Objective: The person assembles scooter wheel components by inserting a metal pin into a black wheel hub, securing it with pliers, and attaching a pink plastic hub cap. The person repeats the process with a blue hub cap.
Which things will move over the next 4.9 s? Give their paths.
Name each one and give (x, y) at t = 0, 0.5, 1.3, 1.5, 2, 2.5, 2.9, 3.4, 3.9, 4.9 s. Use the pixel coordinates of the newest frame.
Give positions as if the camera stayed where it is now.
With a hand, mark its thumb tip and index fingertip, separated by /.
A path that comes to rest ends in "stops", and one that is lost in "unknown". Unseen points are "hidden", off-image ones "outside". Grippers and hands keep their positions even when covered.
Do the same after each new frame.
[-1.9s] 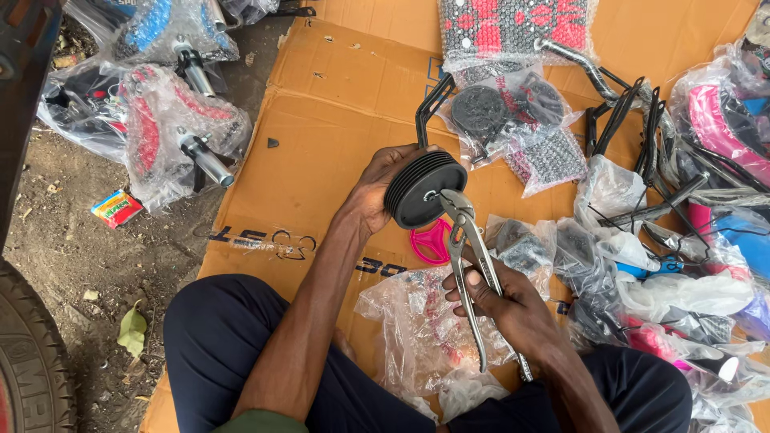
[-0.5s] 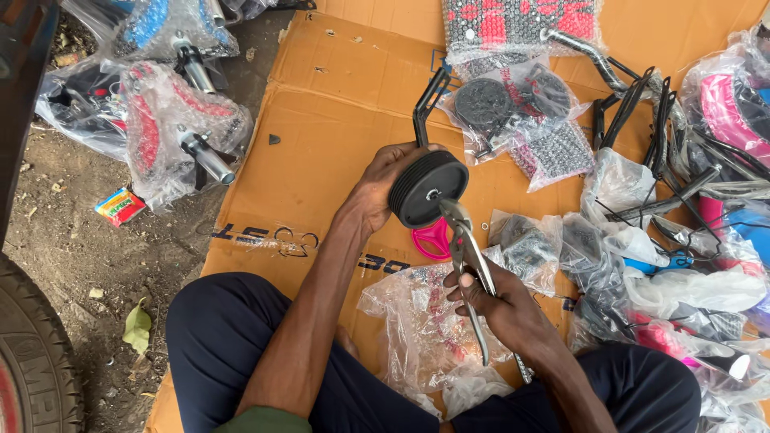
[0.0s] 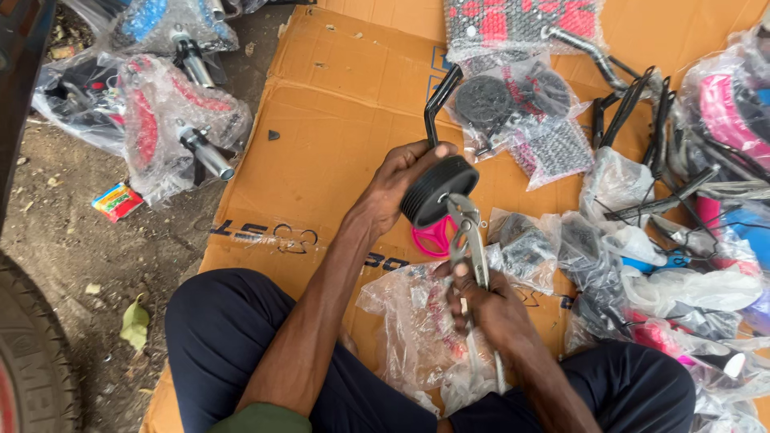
black wheel with attached metal bracket: (439, 190) (441, 186) (434, 180) (433, 184) (436, 185) (426, 183) (434, 196) (436, 196) (434, 196) (402, 154)
silver pliers: (474, 259) (474, 265) (455, 257) (453, 258) (450, 265) (457, 262) (456, 263) (456, 264) (454, 261) (433, 296)
left hand: (442, 153)/(453, 158) (432, 151)/(453, 137) (408, 137)/(430, 134) (414, 140)/(436, 136) (415, 142)/(438, 139) (408, 140)/(428, 144) (432, 151)/(445, 157) (433, 147)/(442, 158) (434, 150)/(440, 166) (377, 125)/(397, 133)
right hand: (455, 272)/(441, 282) (460, 265)/(434, 280) (462, 258)/(417, 257) (466, 259)/(421, 259) (441, 270)/(422, 260) (449, 268)/(431, 265) (451, 267)/(440, 262) (443, 275)/(447, 246) (453, 269)/(441, 256) (426, 309)/(435, 268)

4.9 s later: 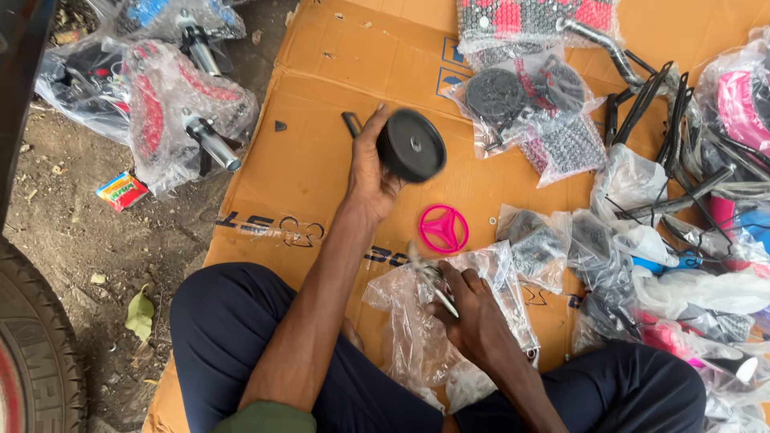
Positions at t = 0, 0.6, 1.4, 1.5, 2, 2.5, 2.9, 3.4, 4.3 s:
black wheel with attached metal bracket: (411, 146) (429, 137) (436, 165) (431, 165) (438, 152) (433, 151) (432, 146) (431, 143) (480, 159)
pink hub cap: (443, 229) (457, 217) (453, 162) (446, 158) (463, 159) (449, 155) (437, 149) (436, 149) (482, 173)
left hand: (387, 115)/(407, 125) (426, 110)/(423, 120) (428, 121)/(450, 139) (435, 125)/(451, 143) (420, 113)/(438, 129) (421, 115)/(437, 134) (409, 114)/(432, 130) (445, 145)/(438, 122) (492, 178)/(493, 139)
right hand: (432, 305)/(442, 263) (454, 219)/(459, 204) (451, 173)/(490, 131) (440, 180)/(482, 135) (449, 171)/(479, 134) (444, 168)/(457, 143) (422, 158)/(438, 137) (456, 159)/(477, 133) (509, 166)/(507, 131)

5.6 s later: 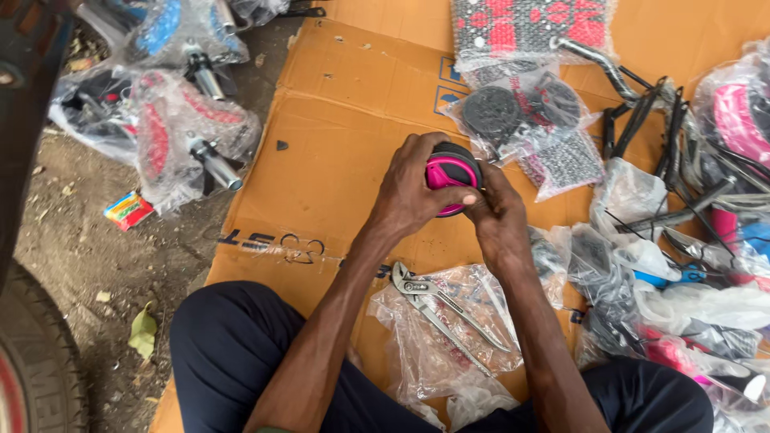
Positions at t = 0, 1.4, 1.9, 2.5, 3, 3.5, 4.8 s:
black wheel with attached metal bracket: (452, 173) (450, 176) (462, 172) (468, 185) (461, 180) (463, 186) (437, 169)
pink hub cap: (449, 183) (450, 186) (460, 182) (465, 198) (459, 191) (463, 198) (427, 168)
left hand: (475, 201)/(442, 140) (478, 210)/(444, 152) (477, 206)/(454, 142) (494, 206)/(474, 160) (483, 205)/(454, 147) (481, 216)/(466, 170) (415, 130)/(424, 130)
right hand: (463, 195)/(470, 162) (460, 206)/(466, 179) (464, 209)/(471, 187) (474, 196)/(479, 166) (465, 210)/(467, 190) (484, 195)/(487, 164) (457, 222)/(456, 205)

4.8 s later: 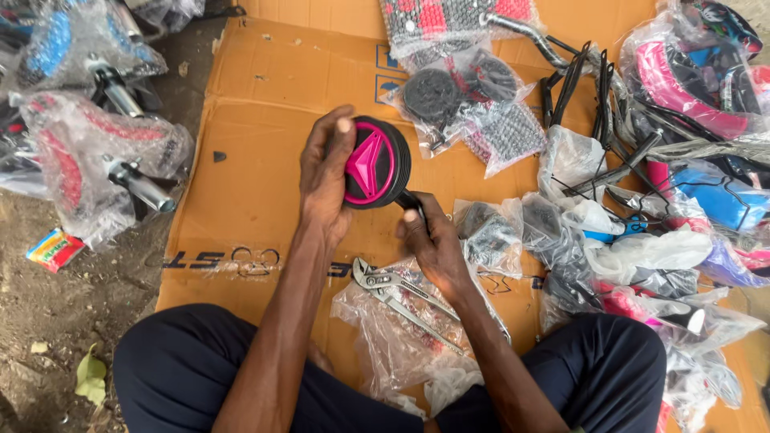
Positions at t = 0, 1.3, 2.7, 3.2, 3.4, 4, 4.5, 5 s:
clear plastic wheel kit bag: (457, 91) (457, 91) (394, 212) (390, 211) (394, 211) (394, 192) (383, 188) (392, 182)
left hand: (345, 127)/(358, 125) (345, 148)/(364, 176) (380, 199)/(363, 209) (399, 189)/(401, 192) (405, 193)/(401, 195) (411, 191)/(411, 197) (372, 183)/(371, 170) (335, 178)/(320, 134)
right hand: (407, 213)/(404, 195) (740, 357)/(747, 349) (440, 201)/(436, 198) (397, 202)/(402, 182) (405, 199)/(407, 187) (438, 170)/(437, 163) (425, 184)/(425, 178) (382, 255)/(400, 253)

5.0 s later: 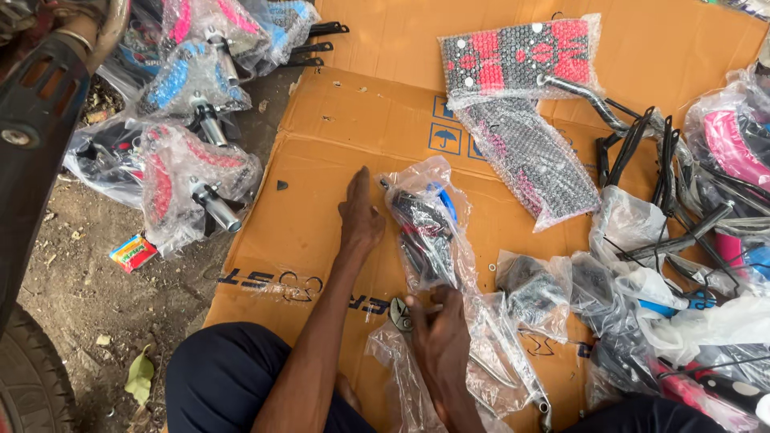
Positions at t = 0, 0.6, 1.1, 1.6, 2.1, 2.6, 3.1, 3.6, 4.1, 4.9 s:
clear plastic wheel kit bag: (428, 226) (447, 217) (482, 202) (389, 311) (363, 344) (340, 373) stops
black bent metal bracket: hidden hidden (412, 263) (412, 263) (412, 263) (417, 239) (421, 192) stops
black bent metal bracket: hidden hidden (460, 310) (460, 310) (460, 310) (427, 281) (423, 276) (429, 293) (452, 281) (452, 281)
blue hub cap: hidden hidden (418, 259) (418, 259) (418, 259) (418, 259) (418, 247) (421, 268) (402, 202) (401, 215)
small clear hardware packet: hidden hidden (371, 276) (371, 276) (371, 276) (371, 276) (371, 276) (371, 276) (371, 276) (401, 264)
left hand: (372, 216)/(362, 172) (404, 195)/(396, 188) (416, 157)/(409, 154) (418, 214)/(426, 205) (378, 206)/(375, 205) (379, 234)/(376, 229) (402, 249)/(402, 251) (410, 278)/(401, 246) (402, 217)/(390, 209) (394, 271)/(388, 242)
right hand: (412, 300)/(431, 300) (494, 244)/(504, 223) (574, 195)/(568, 188) (419, 304)/(419, 280) (311, 382)/(299, 359) (434, 280)/(435, 274) (426, 281)/(429, 258) (440, 283)/(437, 281) (432, 276)/(430, 266) outside

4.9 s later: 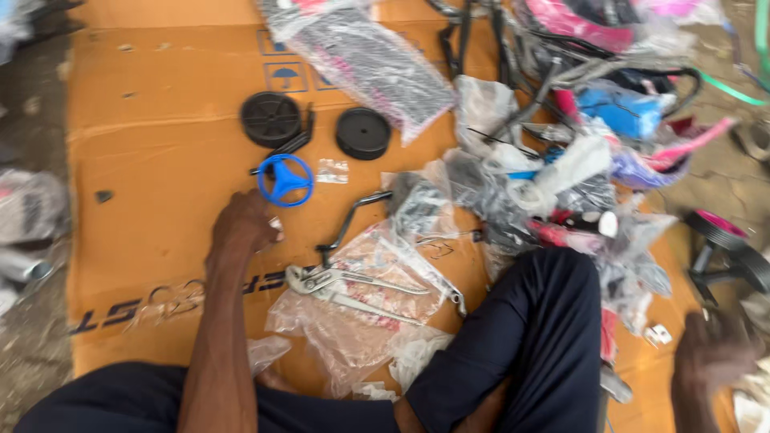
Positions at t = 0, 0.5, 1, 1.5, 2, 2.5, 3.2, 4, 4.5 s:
small clear hardware packet: (274, 229) (263, 231) (241, 202) (280, 233) (281, 225) (275, 237) (276, 227) (271, 224) (267, 224)
left hand: (277, 238)/(259, 210) (256, 241)/(249, 222) (264, 218)/(254, 204) (298, 228)/(289, 213) (289, 212)/(291, 215) (293, 215)/(294, 220) (286, 208)/(290, 211) (303, 223)/(299, 221) (285, 204)/(287, 208)

